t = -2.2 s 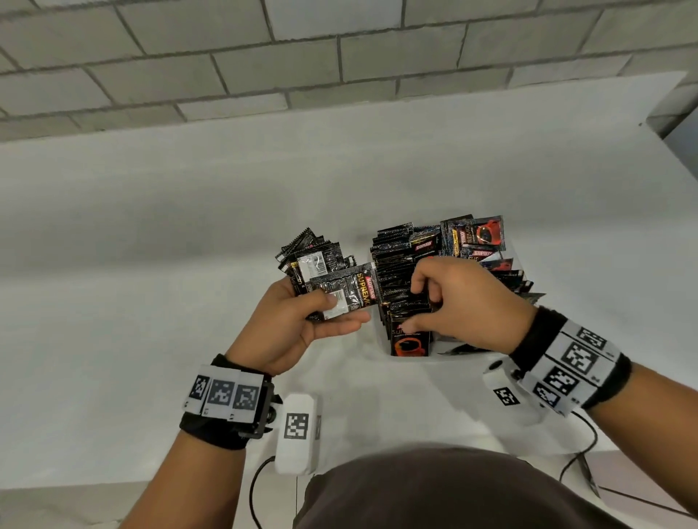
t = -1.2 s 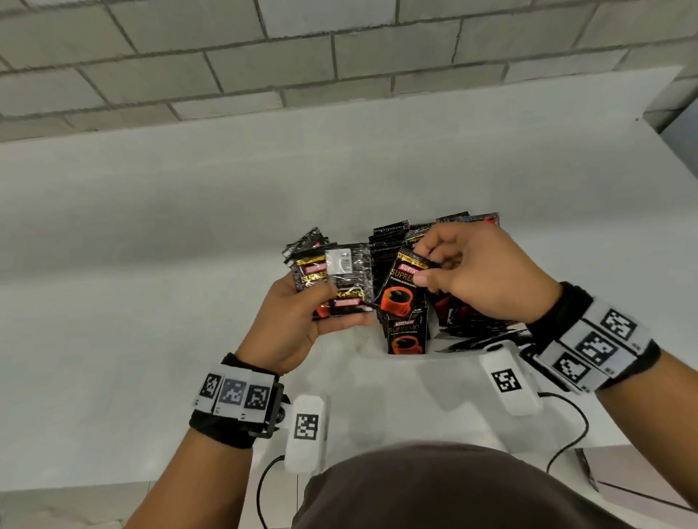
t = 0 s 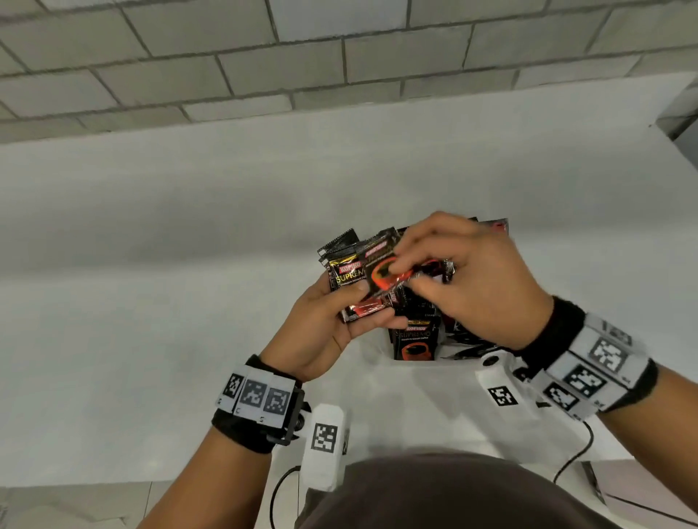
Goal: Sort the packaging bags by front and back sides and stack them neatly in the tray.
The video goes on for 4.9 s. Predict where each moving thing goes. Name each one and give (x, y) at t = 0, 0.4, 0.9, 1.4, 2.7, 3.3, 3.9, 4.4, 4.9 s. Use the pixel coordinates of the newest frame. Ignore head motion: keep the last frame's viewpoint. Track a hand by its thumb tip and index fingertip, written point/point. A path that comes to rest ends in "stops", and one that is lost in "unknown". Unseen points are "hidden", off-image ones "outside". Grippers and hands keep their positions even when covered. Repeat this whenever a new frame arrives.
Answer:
small stack of black coffee sachets: (353, 275) (354, 274) (341, 273) (335, 274) (333, 271) (339, 271) (328, 278) (343, 281) (368, 282)
black coffee sachet: (384, 265) (394, 296) (418, 277) (414, 341) hidden hidden hidden hidden hidden
black coffee sachet: hidden hidden hidden hidden (352, 295) (396, 289) (418, 334) (414, 344) (414, 344)
left hand: (368, 286)/(376, 265) (379, 307)/(384, 274) (365, 292)/(360, 276) (358, 300)/(354, 276) (343, 304)/(352, 281) (347, 269)/(365, 270) (335, 279)/(345, 272) (348, 283)/(358, 275) (363, 294)/(368, 269)
right hand: (406, 274)/(396, 267) (396, 278)/(399, 250) (424, 260)/(422, 249) (412, 345)/(422, 319) (412, 345)/(429, 308) (427, 276)/(411, 268) (423, 332)/(429, 315) (422, 329)/(421, 325) (433, 270)/(429, 249)

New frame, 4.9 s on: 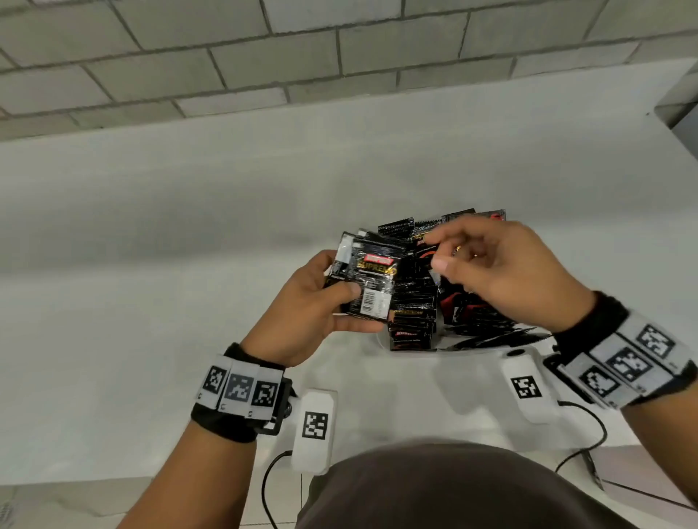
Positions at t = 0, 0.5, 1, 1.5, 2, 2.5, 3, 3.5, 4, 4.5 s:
small stack of black coffee sachets: (365, 275) (442, 253) (521, 239) (488, 266) (484, 268) (490, 261) (496, 254) (501, 250) (432, 262) (381, 260)
black coffee sachet: hidden hidden hidden hidden hidden hidden hidden hidden (444, 267) (441, 253)
left hand: (360, 287)/(365, 262) (419, 281)/(416, 248) (430, 350)/(447, 312) (411, 332)/(417, 314) (421, 338)/(413, 325) (425, 340)/(412, 333) (423, 324)/(400, 316) (422, 340)/(437, 328) (432, 260)/(437, 225) (391, 261)/(402, 247)
right hand: (431, 262)/(426, 241) (429, 250)/(435, 238) (513, 231)/(526, 228) (475, 258)/(475, 237) (473, 260)/(471, 240) (478, 252)/(477, 233) (485, 245)/(484, 231) (490, 239)/(496, 233) (427, 253)/(419, 237) (430, 235)/(453, 208)

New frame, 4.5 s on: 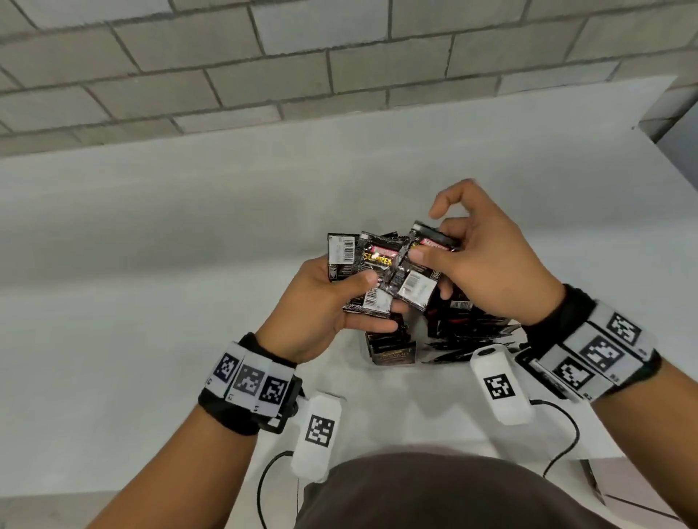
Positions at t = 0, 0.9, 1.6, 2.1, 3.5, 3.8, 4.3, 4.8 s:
small stack of black coffee sachets: (365, 273) (354, 311) (340, 306) (343, 299) hidden hidden hidden hidden
black coffee sachet: (422, 266) (411, 309) (387, 353) hidden hidden hidden hidden hidden
black coffee sachet: hidden hidden hidden hidden (336, 307) (313, 288) (385, 311) (380, 291)
left hand: (374, 274)/(386, 260) (377, 341)/(361, 310) (373, 335)/(355, 309) (349, 312)/(371, 303) (376, 341)/(354, 309) (325, 313)/(335, 289) (384, 324)/(375, 310) (367, 306)/(363, 288)
right hand: (412, 249)/(433, 223) (428, 318)/(425, 294) (391, 359)/(403, 337) (389, 329)/(408, 313) (400, 343)/(413, 335) (393, 359)/(409, 334) (394, 301)/(391, 291) (401, 324)/(389, 305)

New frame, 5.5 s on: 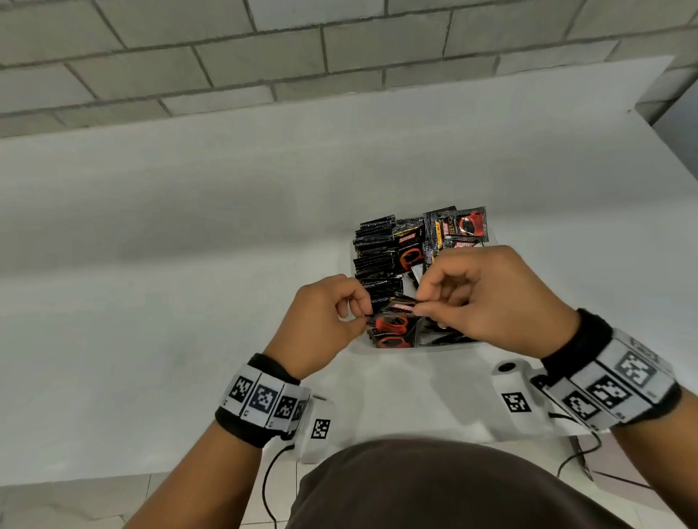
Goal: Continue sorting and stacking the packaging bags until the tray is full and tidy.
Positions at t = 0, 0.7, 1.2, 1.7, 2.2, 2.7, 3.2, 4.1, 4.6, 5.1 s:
black coffee sachet: (397, 316) (393, 336) hidden hidden hidden hidden hidden hidden hidden hidden
large bunch of black and red sachets: (456, 231) (456, 231) (456, 231) (456, 231) (456, 231) (456, 231) (456, 231) (456, 231) (475, 209) (477, 216)
left hand: (359, 326)/(369, 314) (370, 331)/(358, 304) (379, 340)/(368, 322) (380, 341)/(373, 326) (392, 357)/(387, 288) (417, 353)/(428, 319) (416, 353)/(425, 298) (409, 340)/(412, 291) stops
right hand: (416, 314)/(423, 304) (403, 345)/(411, 293) (402, 341)/(406, 323) (398, 297)/(384, 282) (424, 227)/(416, 214) (407, 234)/(404, 211) (406, 236)/(404, 220) (436, 305)/(418, 278) (443, 291)/(416, 288) (445, 297)/(417, 300)

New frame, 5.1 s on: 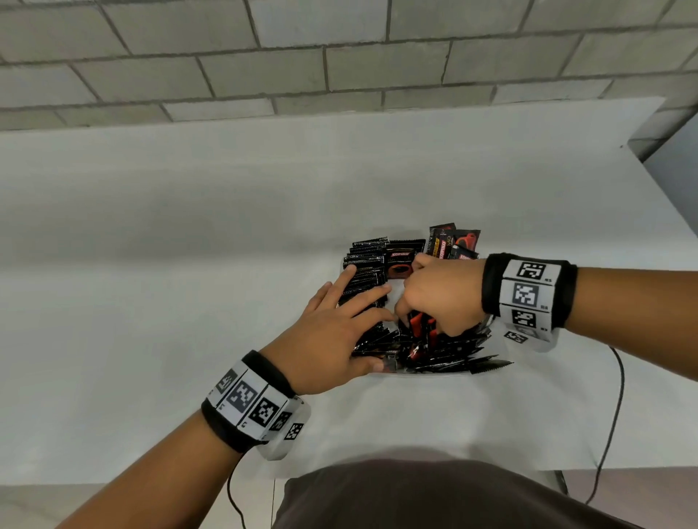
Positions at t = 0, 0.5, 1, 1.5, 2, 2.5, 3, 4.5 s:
large bunch of black and red sachets: (449, 253) (439, 289) (456, 277) (458, 278) (464, 239) (409, 233) (405, 242) (391, 242)
left hand: (385, 362)/(396, 315) (381, 362)/(397, 333) (386, 360)/(413, 345) (383, 362)/(394, 367) (412, 330)/(405, 251) (404, 281)/(397, 229) (414, 258)/(398, 203) (363, 246)/(369, 232)
right hand: (427, 321)/(400, 321) (431, 327)/(409, 306) (468, 289)/(459, 257) (469, 288)/(463, 256) (478, 238)/(471, 210) (415, 228)/(422, 192) (417, 249)/(405, 206) (411, 236)/(412, 214)

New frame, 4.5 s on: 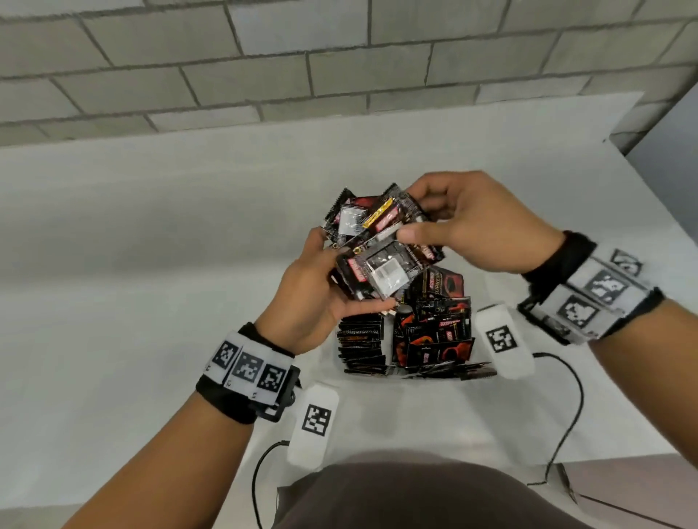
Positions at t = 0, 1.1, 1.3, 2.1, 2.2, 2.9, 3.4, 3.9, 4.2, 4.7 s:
large bunch of black and red sachets: (380, 244) (312, 254) (305, 254) (292, 257) (293, 257) (293, 256) (300, 257) (333, 254) (337, 251) (327, 261)
black coffee sachet: hidden hidden hidden hidden hidden hidden hidden (343, 280) (369, 262) (448, 244)
left hand: (352, 249)/(358, 235) (328, 265)/(303, 238) (319, 265)/(294, 239) (309, 268)/(283, 242) (308, 269)/(281, 243) (309, 270)/(282, 243) (314, 269)/(291, 240) (349, 263)/(328, 237) (348, 253)/(336, 235) (332, 260)/(319, 239)
right hand: (399, 238)/(399, 216) (426, 285)/(415, 291) (443, 281)/(432, 289) (407, 256)/(402, 255) (408, 250)/(403, 248) (425, 249)/(406, 245) (419, 219)/(403, 221) (363, 260)/(373, 247) (379, 257)/(386, 248) (449, 221)/(480, 222)

